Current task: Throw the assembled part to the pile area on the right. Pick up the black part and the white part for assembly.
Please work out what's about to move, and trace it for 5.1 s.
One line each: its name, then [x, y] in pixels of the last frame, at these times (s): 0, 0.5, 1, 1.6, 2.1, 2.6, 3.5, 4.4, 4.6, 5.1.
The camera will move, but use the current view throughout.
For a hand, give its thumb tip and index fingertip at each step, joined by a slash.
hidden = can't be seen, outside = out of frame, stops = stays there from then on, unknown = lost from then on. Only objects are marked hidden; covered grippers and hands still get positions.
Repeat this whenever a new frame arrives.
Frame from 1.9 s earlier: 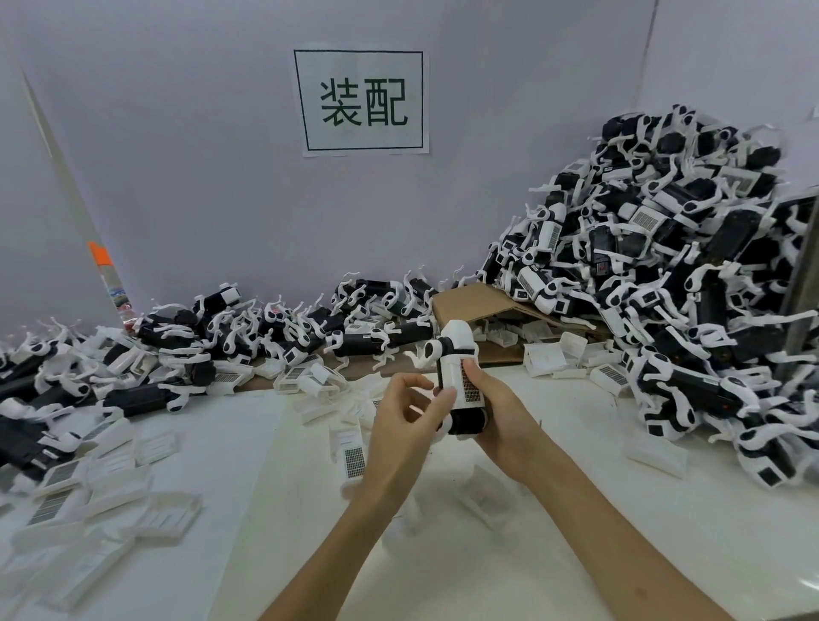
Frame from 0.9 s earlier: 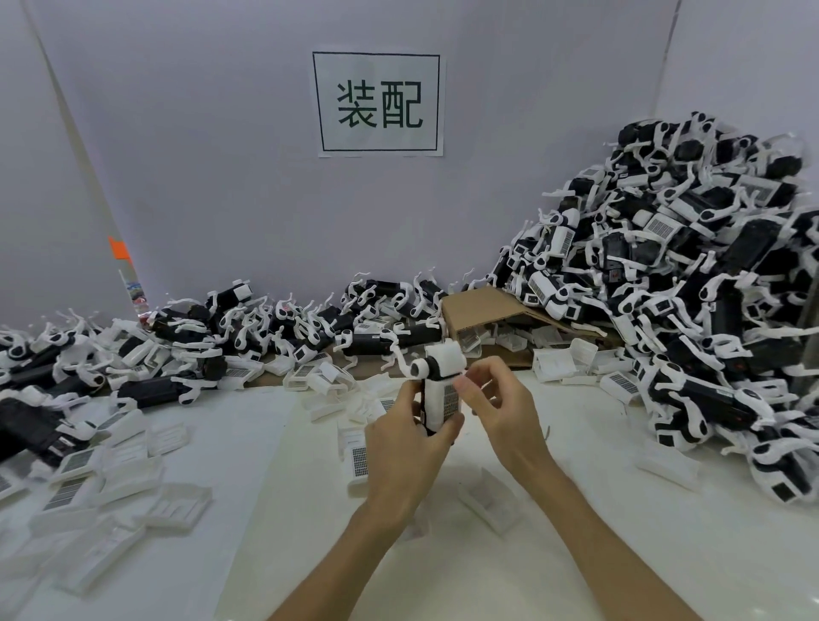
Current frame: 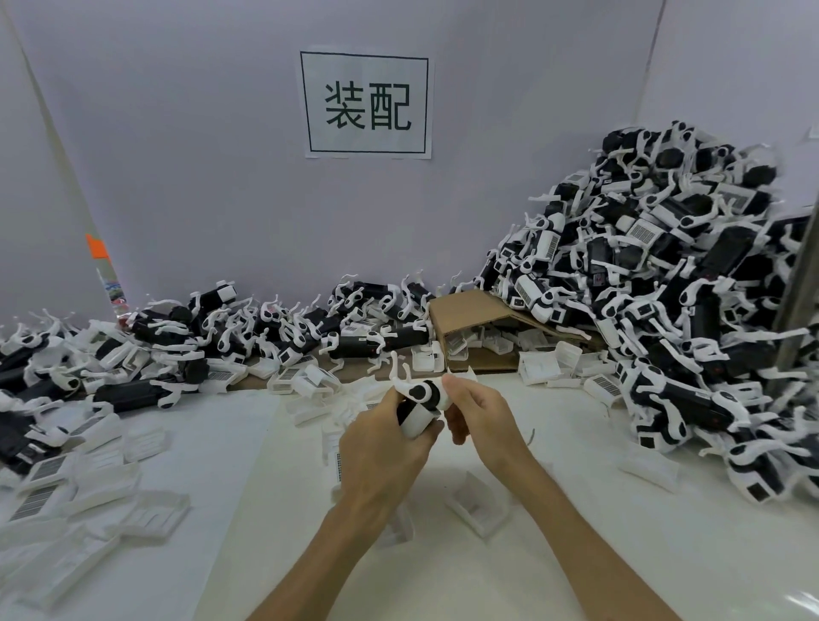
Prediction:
black and white toy robot dog: [420, 406] [409, 415] [424, 342] [596, 169] stops
white cover with grid panel: [479, 505] [479, 505] [479, 505] [479, 505] [479, 505] [440, 409] [408, 296] hidden hidden hidden
black and white toy robot dog: [354, 347] [354, 347] [354, 347] [354, 347] [354, 347] [354, 347] [354, 347] [354, 347] [362, 373] [371, 402]
black and white toy robot dog: [404, 338] [404, 338] [404, 338] [404, 338] [404, 338] [404, 338] [404, 338] [404, 338] [406, 347] [440, 385]
black and white toy robot dog: hidden hidden hidden hidden hidden hidden [299, 347] [273, 380] [254, 389] [245, 426]
left hand: [439, 416]/[418, 405] [439, 391]/[412, 426] [291, 371]/[342, 381] [378, 390]/[391, 391] [425, 442]/[412, 413] [420, 421]/[422, 407] [282, 294]/[266, 293] [320, 329]/[315, 336] [327, 338]/[323, 348] [331, 349]/[331, 347]
right hand: [442, 376]/[443, 411] [432, 388]/[421, 388] [469, 309]/[451, 310] [526, 333]/[512, 329] [444, 551]/[423, 487] [430, 410]/[419, 399] [399, 304]/[396, 285] [371, 299]/[347, 284] [368, 306]/[342, 288] [386, 353]/[378, 357]

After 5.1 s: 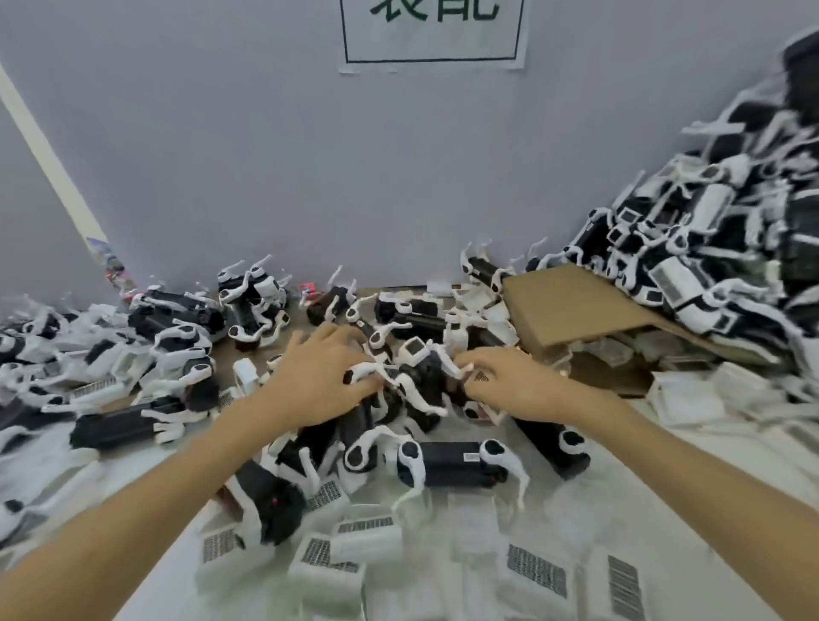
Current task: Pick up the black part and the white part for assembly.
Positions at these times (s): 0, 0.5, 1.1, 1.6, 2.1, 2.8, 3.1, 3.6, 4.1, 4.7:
black and white toy robot dog: [365, 371] [385, 318] [494, 406] [569, 458] [621, 462] [556, 441] [584, 443] [631, 461] [659, 474] [576, 480]
white cover with grid panel: hidden [611, 410] [681, 499] [636, 499] [651, 467] [607, 458] [603, 448] [637, 454] [659, 466] [583, 473]
black and white toy robot dog: [448, 464] [445, 480] stops
black and white toy robot dog: [553, 442] [597, 442] [689, 443] hidden hidden hidden hidden hidden hidden hidden
black and white toy robot dog: [266, 499] [240, 485] stops
left hand: [385, 373]/[383, 364] [381, 273]/[395, 253] [481, 433]/[513, 435] [570, 496]/[555, 462] [674, 559]/[638, 525] [600, 524]/[550, 466] [633, 542]/[564, 455] [659, 553]/[654, 530] [689, 576]/[667, 540] [522, 477]/[549, 497]
right hand: [466, 384]/[455, 389] [607, 395]/[613, 348] [655, 441]/[634, 449] [665, 471]/[647, 413] [682, 450]/[646, 445] [610, 466]/[617, 457] [630, 463]/[614, 445] [654, 452]/[568, 432] [679, 459]/[604, 456] [606, 468]/[616, 417]

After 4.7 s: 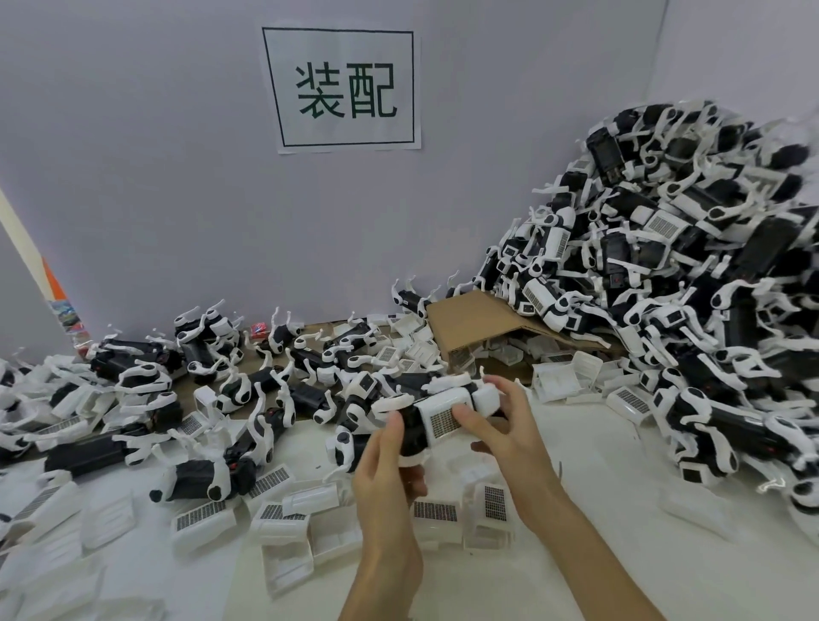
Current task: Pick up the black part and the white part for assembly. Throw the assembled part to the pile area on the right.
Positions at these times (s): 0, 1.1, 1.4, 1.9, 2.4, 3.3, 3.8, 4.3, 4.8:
black and white toy robot dog: [361, 448] [390, 451] [391, 454] [395, 461] [401, 426] [424, 410] [470, 417] [436, 397] [442, 398]
white cover with grid panel: [491, 511] [491, 511] [491, 511] [479, 487] [467, 448] [482, 418] [512, 429] [458, 433] [476, 417]
left hand: [400, 414]/[423, 431] [372, 434]/[376, 414] [410, 462]/[394, 409] [421, 467]/[414, 435] [403, 443]/[396, 419] [460, 461]/[466, 424] [461, 466]/[477, 449] [425, 458]/[444, 437] [440, 456]/[437, 410]
right hand: [452, 405]/[470, 381] [504, 430]/[501, 402] [485, 436]/[485, 434] [459, 490]/[453, 472] [480, 424]/[460, 412] [488, 407]/[464, 393] [503, 402]/[487, 415] [454, 439]/[449, 417] [483, 410]/[460, 412]

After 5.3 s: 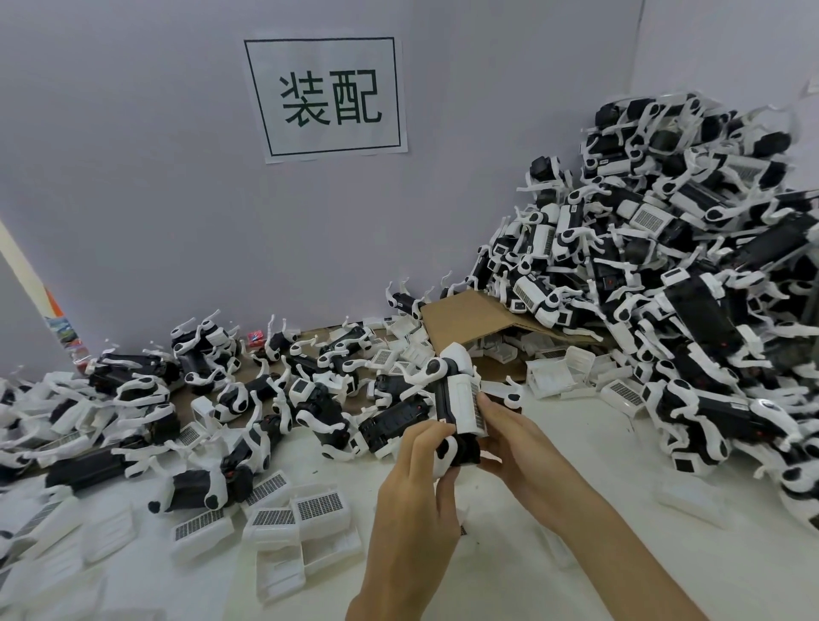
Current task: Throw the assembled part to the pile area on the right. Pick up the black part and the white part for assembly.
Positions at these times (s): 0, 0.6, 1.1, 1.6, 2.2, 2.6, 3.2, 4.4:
black and white toy robot dog: [456, 403] [477, 406] [461, 403] [428, 424] [425, 420] [428, 429] [424, 469] hidden
white cover with grid panel: [465, 405] [479, 405] [462, 398] [428, 430] [423, 425] [425, 430] [425, 464] hidden
black and white toy robot dog: [480, 401] [480, 401] [480, 401] [480, 401] [480, 401] [480, 401] [480, 401] [476, 419]
left hand: [451, 469]/[452, 420] [466, 469]/[474, 426] [448, 464]/[448, 414] [461, 450]/[428, 397] [424, 434]/[431, 419] [422, 426]/[434, 422] [355, 416]/[403, 437] [333, 441]/[302, 414]
right hand: [477, 395]/[450, 401] [487, 391]/[447, 402] [481, 393]/[447, 391] [433, 430]/[421, 410] [430, 436]/[414, 422] [488, 388]/[477, 377] [456, 428]/[429, 426] [485, 439]/[475, 393]

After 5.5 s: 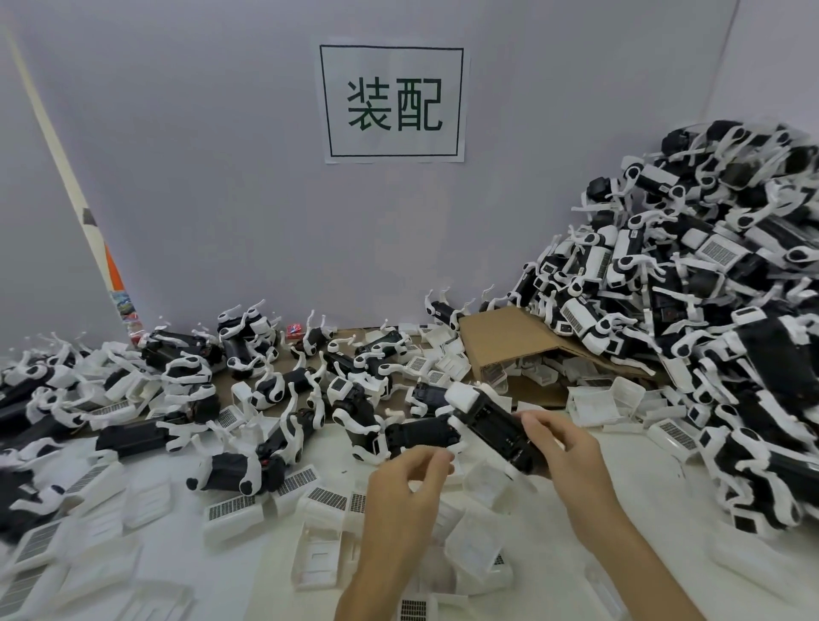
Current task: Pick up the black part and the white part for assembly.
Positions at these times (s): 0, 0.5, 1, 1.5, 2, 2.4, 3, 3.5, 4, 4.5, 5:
black and white toy robot dog: [496, 426] [417, 423] [426, 436] [434, 440] [457, 448] [451, 451] [457, 451] [461, 446] [463, 444] [457, 451] [439, 453]
white cover with grid panel: [486, 484] [488, 479] [484, 444] [495, 425] [486, 449] [471, 448] [467, 445] [464, 442] [464, 444] [458, 453] [440, 460]
left hand: [444, 450]/[461, 459] [402, 422]/[420, 422] [415, 429]/[416, 427] [429, 435]/[424, 430] [455, 447]/[448, 437] [451, 444]/[441, 439] [457, 446]/[446, 441] [448, 438]/[463, 430] [476, 466]/[473, 432] [466, 447]/[469, 427] [438, 434]/[454, 423]
right hand: [525, 416]/[511, 417] [477, 480]/[470, 447] [501, 430]/[479, 434] [503, 431]/[478, 413] [494, 435]/[477, 420] [478, 443]/[468, 426] [484, 445]/[472, 427] [475, 445]/[457, 430] [468, 441]/[452, 441] [474, 444]/[449, 442] [453, 468]/[447, 435]

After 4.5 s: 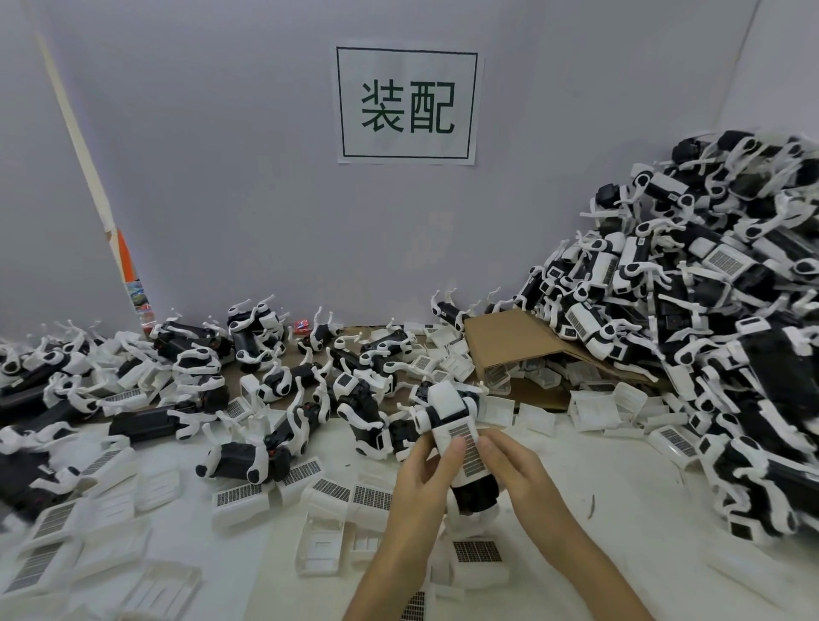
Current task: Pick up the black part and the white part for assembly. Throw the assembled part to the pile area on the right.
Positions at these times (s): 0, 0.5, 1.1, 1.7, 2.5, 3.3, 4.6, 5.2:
black and white toy robot dog: [459, 448] [442, 449] [472, 471] [484, 488] [714, 115] [644, 214] stops
white cover with grid panel: [461, 449] [443, 455] [471, 477] [483, 488] [718, 109] [651, 214] stops
black and white toy robot dog: hidden hidden [425, 431] [425, 431] [425, 431] [425, 431] [416, 461] [415, 457]
white cover with grid panel: hidden hidden hidden hidden hidden [448, 486] [478, 462] [489, 434]
left hand: [468, 444]/[472, 425] [442, 430]/[458, 421] [477, 436]/[497, 450] [444, 432]/[465, 453] [369, 432]/[404, 431] [372, 423]/[331, 397] [422, 485]/[422, 433] [410, 488]/[415, 435]
right hand: [476, 442]/[452, 439] [455, 464]/[450, 432] [481, 446]/[468, 415] [499, 439]/[475, 432] [623, 262]/[631, 238] [439, 519]/[431, 474] [464, 480]/[482, 444] [490, 437]/[516, 438]

